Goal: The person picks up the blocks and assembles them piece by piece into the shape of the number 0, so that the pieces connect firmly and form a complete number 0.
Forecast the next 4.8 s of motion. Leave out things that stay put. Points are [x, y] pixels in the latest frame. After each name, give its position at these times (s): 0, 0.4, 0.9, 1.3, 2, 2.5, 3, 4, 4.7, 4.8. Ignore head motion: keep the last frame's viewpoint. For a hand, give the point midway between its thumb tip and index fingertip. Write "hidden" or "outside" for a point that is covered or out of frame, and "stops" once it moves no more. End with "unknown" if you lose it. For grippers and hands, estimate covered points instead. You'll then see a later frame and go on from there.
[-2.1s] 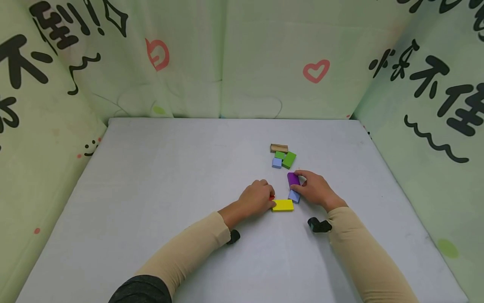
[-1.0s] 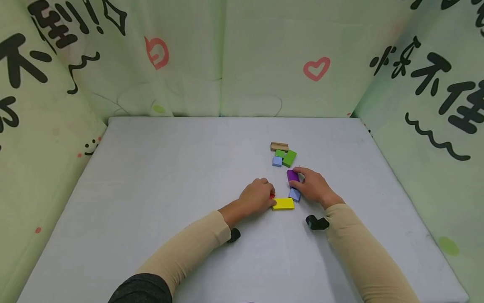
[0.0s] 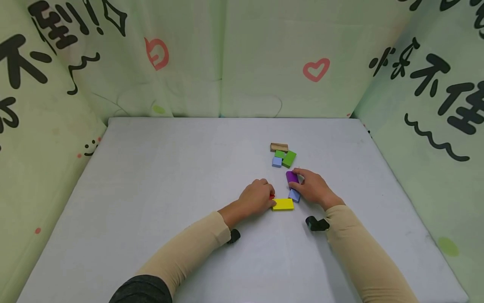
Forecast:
light blue square block: [277, 162] [277, 162] [277, 162] [277, 162] [277, 162] [277, 162] [277, 162] [265, 167] stops
green rectangular block: [289, 158] [289, 158] [289, 158] [289, 158] [288, 157] [286, 156] [278, 155] [267, 156] stops
right hand: [296, 177] [297, 176] [297, 169] [293, 166] [290, 164] [288, 163] [283, 163] [274, 166] stops

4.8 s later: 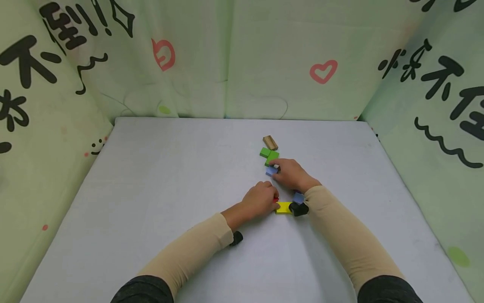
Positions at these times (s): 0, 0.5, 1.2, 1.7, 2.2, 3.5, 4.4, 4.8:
light blue square block: [271, 171] [276, 170] [286, 162] [291, 165] stops
right hand: [277, 169] [281, 168] [290, 161] [295, 162] [297, 163] stops

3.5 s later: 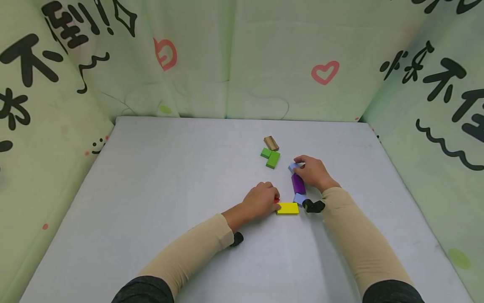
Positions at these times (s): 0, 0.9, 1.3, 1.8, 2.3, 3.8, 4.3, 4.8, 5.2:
right hand: [300, 164] [299, 165] [299, 166] [299, 166] [299, 166] [299, 180] [301, 188] stops

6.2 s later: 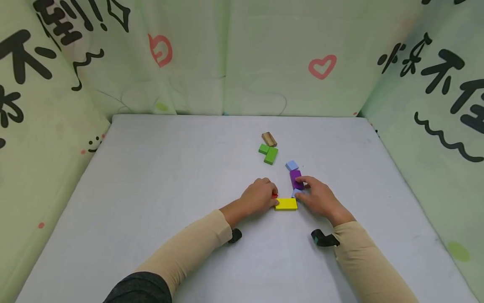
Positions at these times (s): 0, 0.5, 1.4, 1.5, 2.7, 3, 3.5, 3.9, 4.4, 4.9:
left hand: [283, 198] [283, 198] [279, 172] [278, 168] [278, 154] [280, 153] [278, 154] [279, 155] [280, 160] [279, 163]

